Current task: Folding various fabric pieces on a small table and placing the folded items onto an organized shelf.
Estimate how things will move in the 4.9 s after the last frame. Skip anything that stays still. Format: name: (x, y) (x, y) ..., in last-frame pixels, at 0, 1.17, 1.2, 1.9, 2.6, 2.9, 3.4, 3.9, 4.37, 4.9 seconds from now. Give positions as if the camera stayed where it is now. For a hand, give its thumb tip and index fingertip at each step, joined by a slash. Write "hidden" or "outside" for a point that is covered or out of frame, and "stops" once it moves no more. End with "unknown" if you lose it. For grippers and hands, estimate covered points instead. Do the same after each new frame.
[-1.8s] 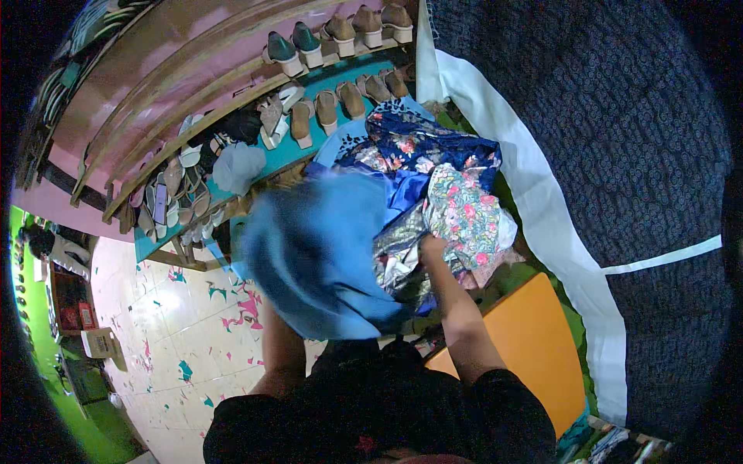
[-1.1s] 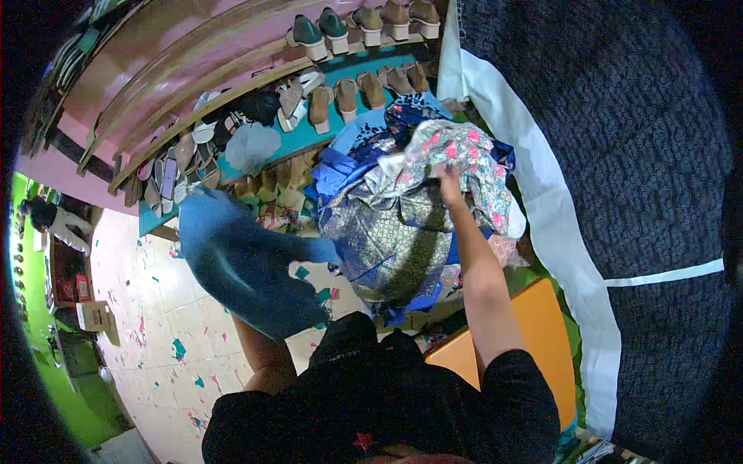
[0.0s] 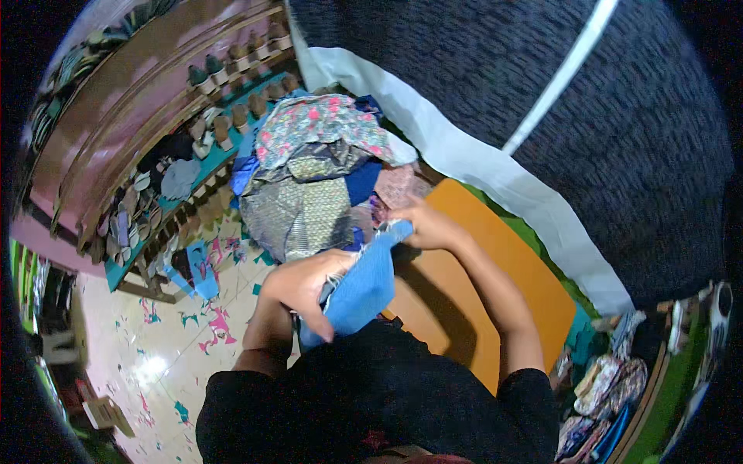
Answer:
blue denim fabric piece: (362, 284) (478, 280) (477, 281) (460, 290) (462, 302) (451, 314) (466, 294) (470, 300) (480, 308) (469, 299)
left hand: (331, 338)/(371, 281) (411, 278)/(402, 255) (410, 276)/(399, 253) (374, 280)/(369, 273) (362, 325)/(356, 310) (350, 323)/(341, 310) (439, 358)/(438, 338) (437, 332)/(426, 332) (530, 280)/(523, 274) (468, 365)/(483, 340)
right hand: (402, 238)/(394, 231) (487, 337)/(497, 333) (490, 332)/(502, 329) (506, 347)/(509, 352) (466, 380)/(476, 369) (468, 400)/(466, 398) (488, 354)/(495, 350) (476, 344)/(488, 332) (497, 363)/(504, 366) (512, 358)/(522, 354)

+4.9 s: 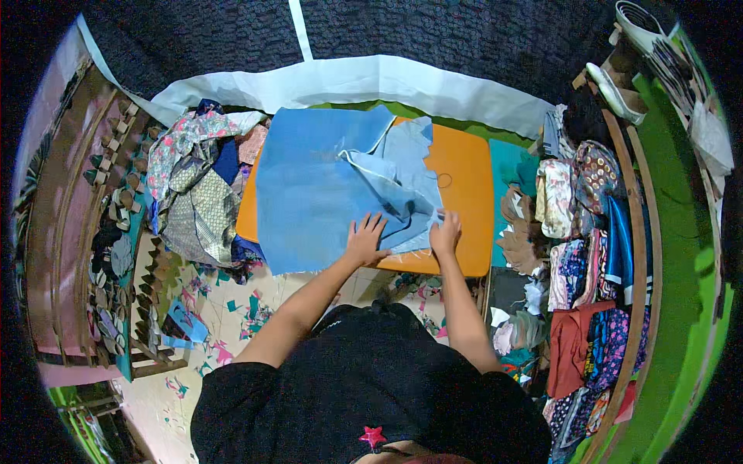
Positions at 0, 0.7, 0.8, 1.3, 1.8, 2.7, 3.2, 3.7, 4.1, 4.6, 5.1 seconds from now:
blue denim fabric piece: (342, 189) (345, 190) (344, 189) (344, 193) (357, 90) (370, 51) (360, 154) (364, 20) (368, 155) (357, 204) (326, 204)
left hand: (388, 251)/(385, 219) (296, 263)/(280, 263) (296, 262)/(283, 261) (267, 253)/(272, 252) (245, 45)/(262, 45) (243, 7)/(255, 5) (263, 144)/(270, 151) (208, 8)/(223, 2) (226, 168)/(235, 165) (270, 269)/(262, 266) (378, 252)/(366, 212)
right hand: (437, 222)/(444, 212) (446, 233)/(456, 239) (446, 234)/(456, 238) (438, 226)/(439, 228) (489, 93)/(477, 91) (523, 79)/(511, 81) (446, 198)/(442, 202) (550, 57)/(535, 51) (502, 199)/(499, 198) (447, 263)/(446, 263) (375, 228)/(377, 229)

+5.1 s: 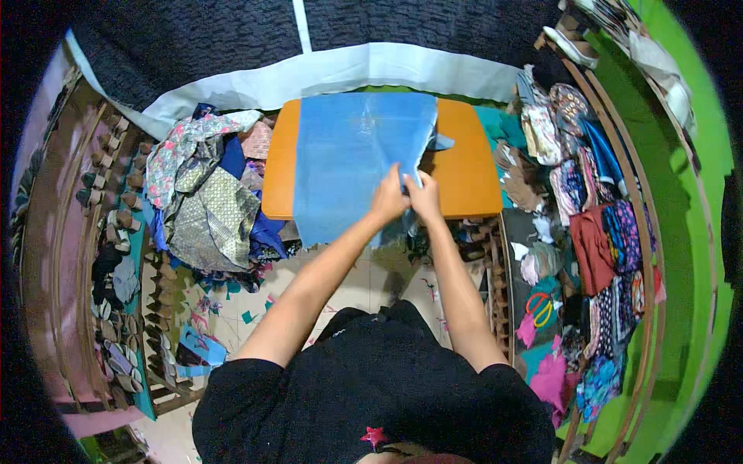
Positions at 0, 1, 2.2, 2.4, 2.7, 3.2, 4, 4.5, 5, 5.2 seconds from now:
blue denim fabric piece: (360, 162) (347, 162) (364, 189) (364, 193) (359, 204) (366, 172) (359, 163) stops
left hand: (415, 196)/(397, 164) (385, 110)/(387, 112) (301, 262)/(306, 260) (296, 254)/(299, 250) (254, 250)/(261, 248) (246, 181)/(257, 181) (300, 191)/(286, 181) (292, 198)/(272, 192) (283, 209)/(254, 208) (280, 213)/(257, 214)
right hand: (409, 175)/(409, 178) (396, 190)/(397, 188) (454, 243)/(447, 234) (473, 254)/(468, 241) (500, 255)/(492, 242) (488, 193)/(490, 187) (433, 164)/(448, 153) (441, 172)/(450, 162) (367, 210)/(371, 188) (368, 209)/(372, 188)

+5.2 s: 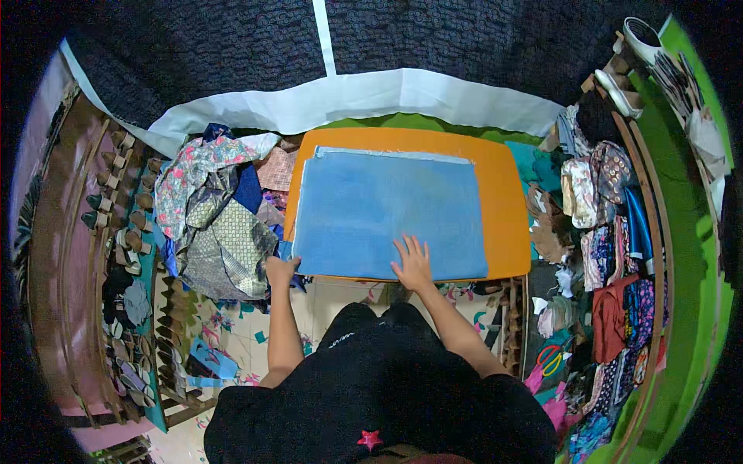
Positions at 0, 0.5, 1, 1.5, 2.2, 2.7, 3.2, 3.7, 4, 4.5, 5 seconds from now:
blue denim fabric piece: (389, 215) (404, 212) (437, 213) (437, 215) (434, 218) (428, 235) (428, 221) (429, 220) (425, 224) (449, 221) (458, 213)
left hand: (299, 260)/(274, 259) (327, 228)/(327, 222) (472, 264)/(467, 259) (394, 257)/(396, 243) (386, 247)/(408, 232) (377, 259)/(387, 252) (379, 225)/(375, 224) (391, 227)/(369, 227) (392, 230)/(382, 230) (448, 229)/(441, 215) (481, 238)/(462, 208)
right hand: (393, 262)/(398, 240) (402, 250)/(401, 237) (474, 230)/(467, 234) (484, 239)/(488, 234) (484, 252)/(464, 237) (468, 253)/(465, 250) (464, 230)/(469, 223) (422, 234)/(431, 209) (423, 232)/(430, 206) (463, 202)/(446, 199) (504, 216)/(473, 206)

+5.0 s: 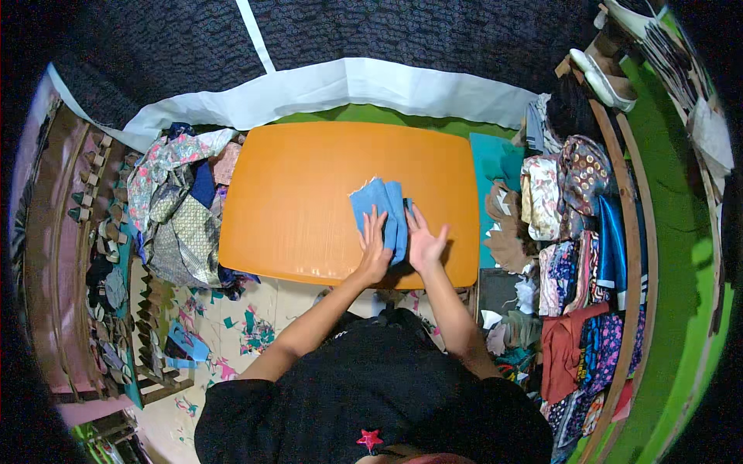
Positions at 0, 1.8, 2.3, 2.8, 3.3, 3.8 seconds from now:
blue denim fabric piece: (382, 217) (394, 228) (403, 268) (472, 426) outside outside
left hand: (394, 249)/(383, 211) (386, 222)/(374, 201) (395, 266)/(397, 260) (461, 396)/(473, 381) outside/(535, 463) outside/(560, 445)
right hand: (443, 221)/(408, 208) (396, 235)/(419, 221) (420, 270)/(416, 274) (463, 420)/(460, 405) outside outside/(549, 463)

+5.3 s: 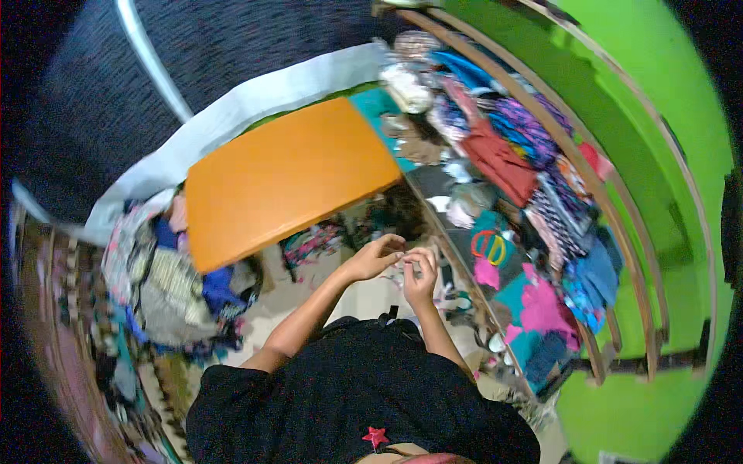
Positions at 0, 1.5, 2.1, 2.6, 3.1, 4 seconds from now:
pink floral fabric piece: (122, 249) (122, 249) (122, 252) (92, 216) (63, 193) (225, 186)
left hand: (401, 256)/(402, 241) (147, 276)/(151, 283) (128, 247)/(123, 240) (82, 228)/(80, 230) (51, 199)/(52, 201) (203, 213)/(203, 218)
right hand: (412, 263)/(411, 261) (154, 252)/(152, 249) (163, 261)/(164, 259) (153, 243)/(155, 242) (127, 220)/(127, 197) (304, 160)/(303, 165)

